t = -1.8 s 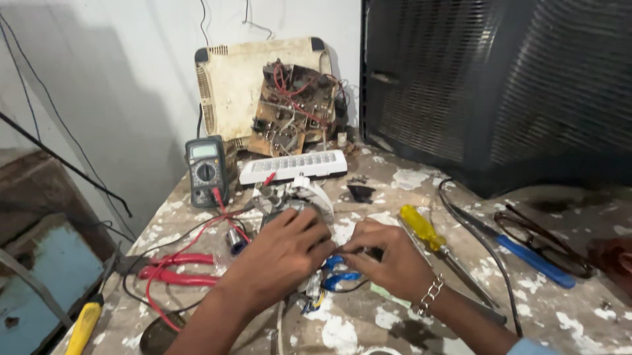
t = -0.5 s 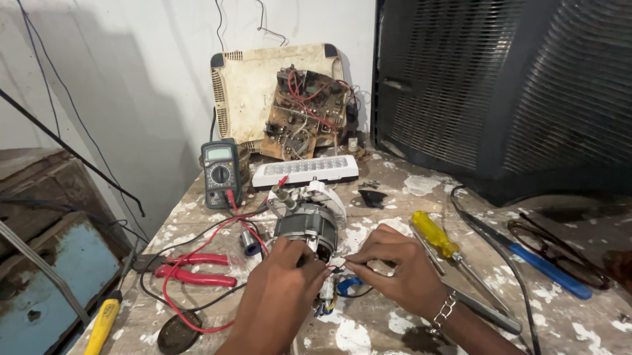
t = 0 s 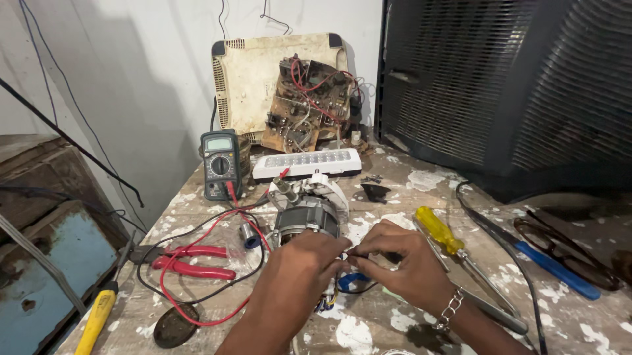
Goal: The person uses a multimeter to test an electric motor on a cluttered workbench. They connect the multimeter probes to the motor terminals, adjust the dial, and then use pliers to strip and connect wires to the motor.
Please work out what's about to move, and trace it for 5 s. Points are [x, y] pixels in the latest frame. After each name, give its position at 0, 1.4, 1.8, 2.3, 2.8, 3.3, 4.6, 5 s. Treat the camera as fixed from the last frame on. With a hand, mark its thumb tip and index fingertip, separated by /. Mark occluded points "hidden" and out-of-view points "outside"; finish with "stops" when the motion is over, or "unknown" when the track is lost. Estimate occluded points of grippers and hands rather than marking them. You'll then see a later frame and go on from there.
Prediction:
thin black motor wire: [370, 287] [370, 288] [372, 288] [374, 284] [377, 271] [380, 278] stops
left hand: [345, 268]/[344, 247] [339, 251]/[336, 245] [329, 258]/[336, 253] [340, 253]/[334, 252] [351, 262]/[350, 246] [346, 269]/[346, 253] [345, 261]/[345, 249] [343, 264]/[345, 253]

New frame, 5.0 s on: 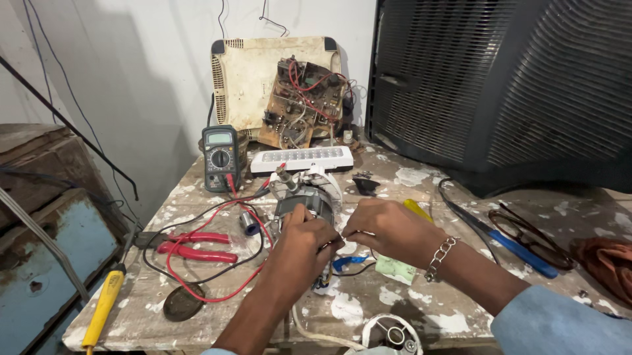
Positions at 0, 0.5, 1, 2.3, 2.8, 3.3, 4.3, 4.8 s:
right hand: [349, 242]/[347, 235] [347, 242]/[340, 234] [350, 240]/[339, 232] [349, 241]/[340, 231] [347, 241]/[339, 234] [348, 244]/[345, 234] [366, 222]/[358, 221] [369, 248]/[362, 247]

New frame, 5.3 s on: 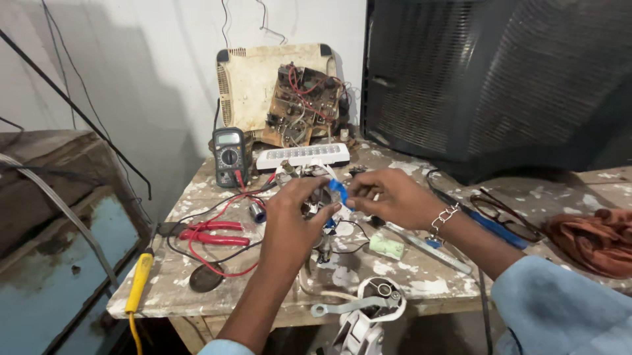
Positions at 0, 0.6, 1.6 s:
strip of blue electrical tape: [339, 190] [352, 193] [361, 196]
left hand: [337, 207]/[326, 180] [337, 206]/[328, 200] [345, 199]/[350, 204]
right hand: [350, 205]/[350, 202] [362, 195]/[360, 189] [374, 189]/[374, 179]

